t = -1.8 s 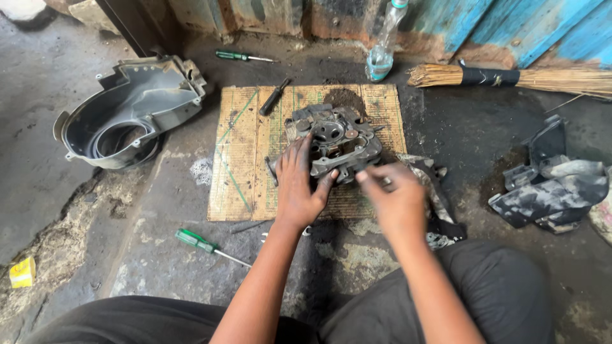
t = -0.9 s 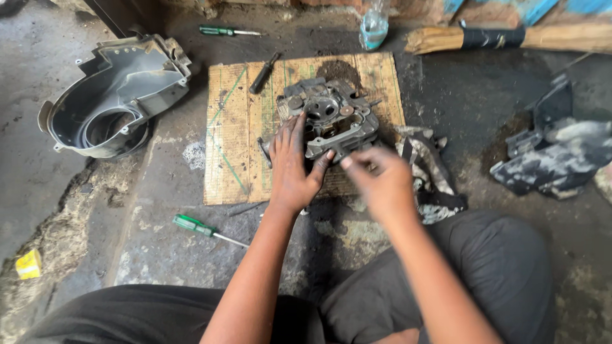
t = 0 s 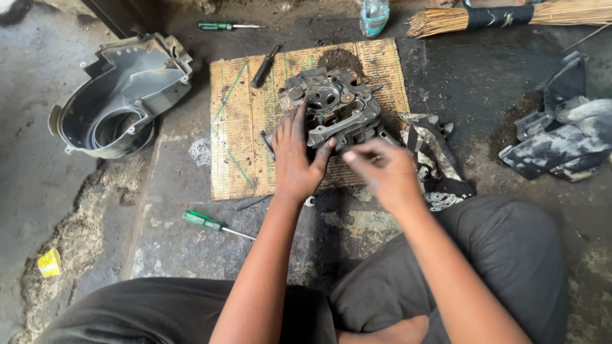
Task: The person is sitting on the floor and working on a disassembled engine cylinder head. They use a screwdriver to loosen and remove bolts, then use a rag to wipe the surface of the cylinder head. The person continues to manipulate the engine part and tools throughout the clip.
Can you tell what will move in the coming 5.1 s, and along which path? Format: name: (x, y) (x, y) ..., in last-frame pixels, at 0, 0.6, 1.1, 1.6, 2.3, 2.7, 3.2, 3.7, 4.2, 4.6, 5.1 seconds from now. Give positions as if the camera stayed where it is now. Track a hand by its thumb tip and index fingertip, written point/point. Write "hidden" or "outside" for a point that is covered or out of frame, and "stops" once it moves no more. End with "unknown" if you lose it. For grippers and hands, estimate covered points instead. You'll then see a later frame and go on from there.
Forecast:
flat metal scraper blade: (348, 149) (362, 134) (356, 135) (356, 136) (346, 138) (353, 137) (350, 142) (335, 140) (347, 171) (345, 175) (375, 132)
left hand: (336, 141)/(300, 101) (332, 136)/(300, 102) (333, 137)/(301, 101) (333, 137)/(300, 102) (332, 136)/(300, 101) (339, 156)/(290, 94) (332, 147)/(292, 98) (305, 143)/(290, 101) (315, 156)/(293, 109) stops
right hand: (347, 159)/(351, 155) (365, 142)/(371, 142) (361, 145)/(363, 146) (361, 145)/(363, 145) (353, 149)/(355, 149) (356, 144)/(356, 133) (355, 154)/(359, 153) (342, 151)/(347, 150) (349, 146)/(339, 151) (335, 154)/(342, 155) (369, 141)/(379, 142)

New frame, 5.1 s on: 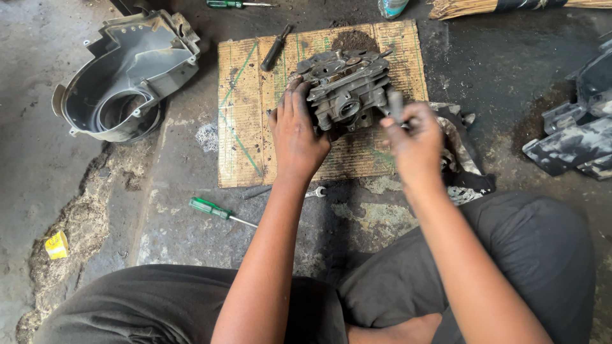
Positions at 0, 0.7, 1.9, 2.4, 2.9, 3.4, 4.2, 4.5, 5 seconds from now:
flat metal scraper blade: (397, 110) (373, 187) (378, 213) stops
large green-handled screwdriver: (225, 215) (225, 215) (225, 215) (259, 208) (410, 165) (393, 147) (386, 145) (385, 145) (396, 160)
left hand: (325, 134)/(305, 84) (313, 127)/(304, 86) (317, 139)/(302, 94) (315, 133)/(302, 92) (321, 133)/(303, 90) (320, 130)/(301, 86) (320, 124)/(298, 80) stops
right hand: (385, 122)/(396, 123) (373, 190)/(382, 191) (262, 233)/(271, 228) (309, 215)/(314, 207) (418, 129)/(426, 129) (379, 134)/(376, 140) (389, 152)/(390, 157) (390, 152)/(391, 155) (393, 154)/(394, 161)

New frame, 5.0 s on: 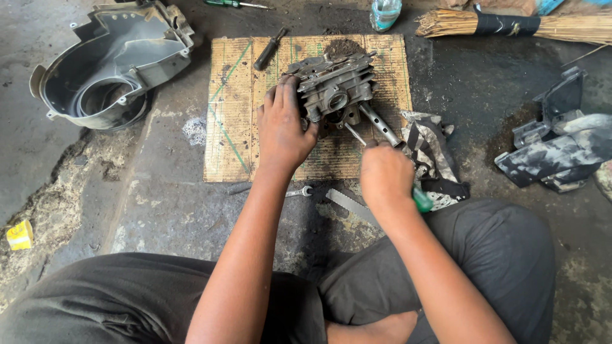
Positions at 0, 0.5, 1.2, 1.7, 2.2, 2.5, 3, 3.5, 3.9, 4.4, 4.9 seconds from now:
finned metal engine cylinder head: (333, 89) (334, 86) (331, 81) (330, 76) (329, 77) (334, 76) (315, 72) (319, 74) (318, 75) (319, 76) (321, 80)
large green-handled screwdriver: (381, 161) (355, 149) (348, 143) (389, 140) (404, 153) (410, 150) (389, 114) (392, 119) (389, 123) (391, 124) (378, 135)
left hand: (311, 123)/(293, 78) (308, 125)/(292, 76) (308, 120)/(287, 73) (326, 124)/(302, 88) (339, 136)/(320, 92) (335, 134)/(315, 93) (312, 120)/(282, 72) (332, 130)/(311, 91) (330, 131)/(311, 94) (336, 127)/(311, 97) (340, 142)/(323, 93)
right hand: (377, 156)/(378, 162) (357, 153)/(355, 148) (349, 146)/(349, 151) (358, 135)/(369, 140) (355, 135)/(362, 135) (362, 121)/(366, 115) (433, 69)/(441, 68) (419, 87)/(426, 89) (412, 103)/(418, 109) (411, 106)/(414, 112) (382, 125)/(389, 132)

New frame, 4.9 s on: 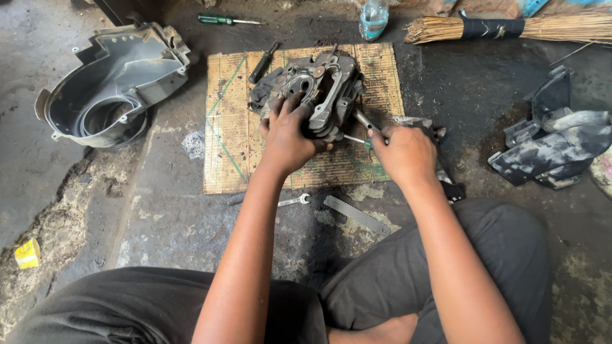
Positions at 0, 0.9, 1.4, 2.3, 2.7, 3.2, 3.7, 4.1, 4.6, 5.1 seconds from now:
finned metal engine cylinder head: (311, 93) (293, 96) (292, 93) (285, 104) (285, 104) (285, 104) (285, 104) (285, 104) (285, 104) (293, 88)
large green-handled screwdriver: (368, 143) (424, 121) (425, 133) (323, 227) (323, 227) (323, 227) (323, 227) (337, 192) (361, 128) (458, 104)
black and white striped rag: (440, 162) (440, 162) (440, 162) (389, 154) (394, 159) (386, 195) (389, 182) (341, 190) stops
left hand: (332, 152)/(313, 106) (279, 118)/(253, 107) (227, 105)/(242, 93) (353, 137)/(339, 72) (386, 150)/(368, 139) (379, 137)/(380, 142) (324, 190)/(314, 175) (328, 199)/(321, 193) (363, 121)/(348, 113) (314, 136)/(277, 79)
right hand: (372, 134)/(380, 140) (439, 109)/(448, 123) (419, 125)/(432, 122) (411, 142)/(414, 133) (426, 130)/(430, 124) (383, 157)/(376, 139) (431, 133)/(448, 122) (419, 130)/(432, 118) (367, 153)/(360, 141) (473, 78)/(433, 83)

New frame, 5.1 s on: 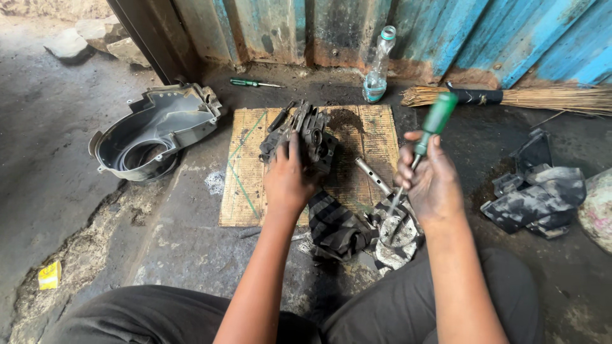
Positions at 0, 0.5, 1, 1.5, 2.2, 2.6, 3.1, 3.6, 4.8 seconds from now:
finned metal engine cylinder head: (303, 140) (306, 152) (296, 139) (290, 137) stops
large green-handled screwdriver: (421, 153) (413, 156) (372, 90) (352, 77) (355, 76) (350, 86) (361, 90) (348, 94) (374, 93)
left hand: (318, 179)/(291, 132) (304, 185)/(293, 147) (310, 162)/(283, 145) (309, 162)/(282, 146) (309, 161)/(280, 140) (307, 161)/(281, 146) stops
right hand: (437, 137)/(409, 140) (415, 147)/(404, 153) (400, 70)/(373, 92) (395, 68)/(364, 79) (405, 65)/(364, 79) (400, 76)/(362, 90) (406, 99)/(368, 101) (396, 93)/(356, 104) (430, 108)/(382, 104)

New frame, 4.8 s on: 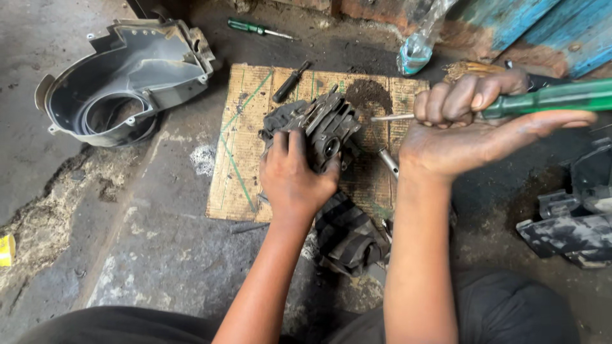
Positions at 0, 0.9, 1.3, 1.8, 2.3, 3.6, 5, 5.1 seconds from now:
large green-handled screwdriver: (488, 108) (450, 104) (468, 106) (430, 105) (438, 99) (436, 97) (479, 103) (473, 104)
right hand: (562, 136)/(474, 110) (516, 114)/(443, 108) (542, 127)/(460, 109) (498, 123)/(427, 107) (494, 118)/(425, 104) (485, 114)/(426, 98) (540, 127)/(469, 99) (511, 128)/(446, 101)

